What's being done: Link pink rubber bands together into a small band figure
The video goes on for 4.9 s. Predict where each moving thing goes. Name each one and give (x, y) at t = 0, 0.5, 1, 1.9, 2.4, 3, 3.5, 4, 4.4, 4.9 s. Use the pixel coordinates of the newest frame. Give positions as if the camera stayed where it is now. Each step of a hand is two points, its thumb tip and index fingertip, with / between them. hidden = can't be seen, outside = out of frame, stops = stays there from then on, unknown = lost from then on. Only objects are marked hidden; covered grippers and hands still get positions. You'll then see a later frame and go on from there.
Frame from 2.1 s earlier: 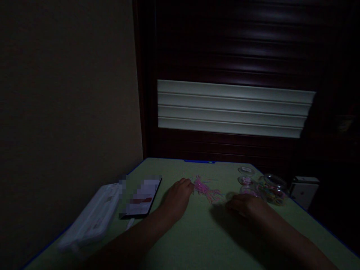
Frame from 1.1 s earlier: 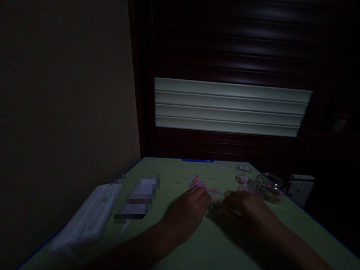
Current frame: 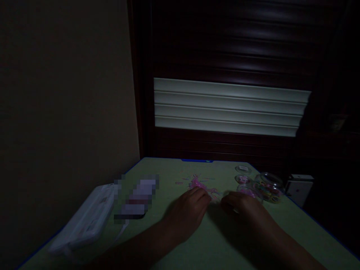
small rubber band: (221, 202) (238, 186) hidden hidden hidden hidden hidden hidden hidden hidden
left hand: (207, 204)/(212, 204) (206, 202)/(208, 206) (205, 202)/(207, 205) (204, 203)/(208, 205) (205, 203)/(209, 205) (209, 207)/(212, 210) (208, 207)/(211, 208) (204, 208)/(206, 210) stops
right hand: (227, 205)/(224, 212) (245, 188)/(241, 189) (262, 187)/(259, 193) (259, 188)/(249, 186) (235, 196)/(231, 201) (224, 210)/(221, 216) (227, 209)/(224, 217) stops

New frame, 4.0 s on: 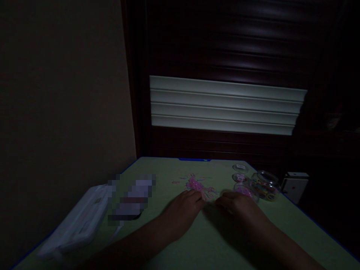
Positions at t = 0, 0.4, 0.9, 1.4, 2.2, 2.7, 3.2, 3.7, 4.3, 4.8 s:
left hand: (200, 207)/(202, 209) (200, 208)/(204, 209) (201, 208)/(203, 210) (202, 206)/(204, 208) (206, 205)/(208, 204) (207, 206)/(208, 204) (207, 210)/(207, 210) (206, 210)/(206, 212) stops
right hand: (222, 208)/(220, 215) (221, 207)/(219, 215) (223, 208)/(221, 215) (224, 207)/(220, 213) (222, 204)/(218, 210) (223, 202)/(219, 209) (253, 187)/(246, 187) (262, 189)/(255, 192) (250, 187)/(243, 188) (230, 199)/(227, 205)

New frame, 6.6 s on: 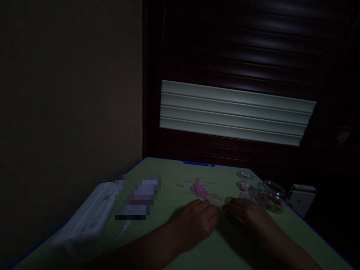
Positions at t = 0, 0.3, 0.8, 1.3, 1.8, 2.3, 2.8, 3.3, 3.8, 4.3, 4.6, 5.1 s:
left hand: (214, 219)/(214, 221) (214, 221)/(215, 221) (216, 222)/(216, 222) (214, 221)/(215, 221) (213, 221)/(214, 220) (214, 220)/(214, 220) (211, 219)/(212, 220) (208, 216)/(207, 218) (208, 211)/(210, 215) stops
right hand: (231, 213)/(226, 219) (226, 218)/(224, 216) (233, 213)/(229, 223) (244, 200)/(240, 206) (265, 200)/(259, 205) (265, 201)/(260, 207) (256, 196)/(248, 199) (232, 210)/(229, 216) (233, 213)/(230, 220) (232, 211)/(229, 217) stops

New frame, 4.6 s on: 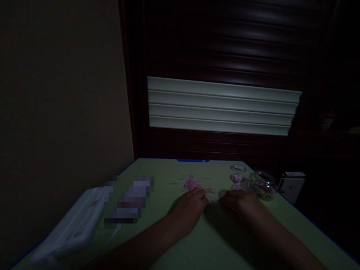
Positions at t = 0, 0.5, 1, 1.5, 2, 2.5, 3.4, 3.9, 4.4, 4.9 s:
left hand: (203, 204)/(205, 208) (203, 203)/(204, 207) (205, 204)/(206, 206) (208, 206)/(207, 207) (209, 208)/(209, 208) (209, 209)/(209, 210) (207, 208)/(206, 210) (206, 207)/(205, 210) (203, 207)/(205, 210) (202, 205)/(204, 207)
right hand: (225, 203)/(223, 210) (225, 201)/(224, 209) (225, 201)/(224, 208) (225, 201)/(222, 208) (224, 203)/(221, 209) (225, 203)/(221, 210) (242, 190)/(238, 194) (253, 188)/(251, 193) (240, 189)/(234, 192) (235, 195)/(232, 204)

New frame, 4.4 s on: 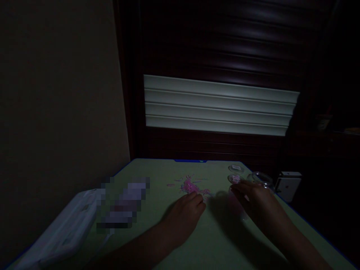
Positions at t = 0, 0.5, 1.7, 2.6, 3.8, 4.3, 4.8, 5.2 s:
right hand: (238, 191)/(231, 194) (232, 197)/(229, 207) (230, 199)/(226, 206) (224, 207)/(220, 212) (223, 206)/(221, 216) (233, 195)/(233, 204) (247, 187)/(243, 191) (249, 189)/(248, 197)

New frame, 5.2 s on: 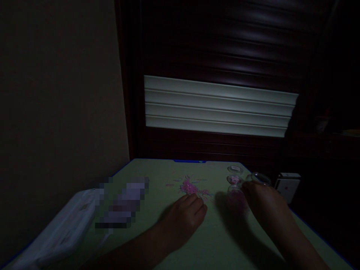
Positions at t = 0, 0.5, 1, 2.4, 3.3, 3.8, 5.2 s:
small rubber band: hidden hidden hidden hidden (198, 200) (205, 204) (239, 187)
left hand: (202, 212)/(203, 213) (203, 211)/(202, 214) (194, 207)/(197, 208) (192, 199)/(194, 201) (197, 201)/(200, 206) (201, 205)/(205, 211) (199, 206)/(202, 213)
right hand: (248, 189)/(247, 198) (235, 194)/(232, 202) (223, 208)/(220, 215) (221, 210)/(220, 218) (220, 208)/(219, 215) (215, 211)/(213, 215) (249, 191)/(242, 196)

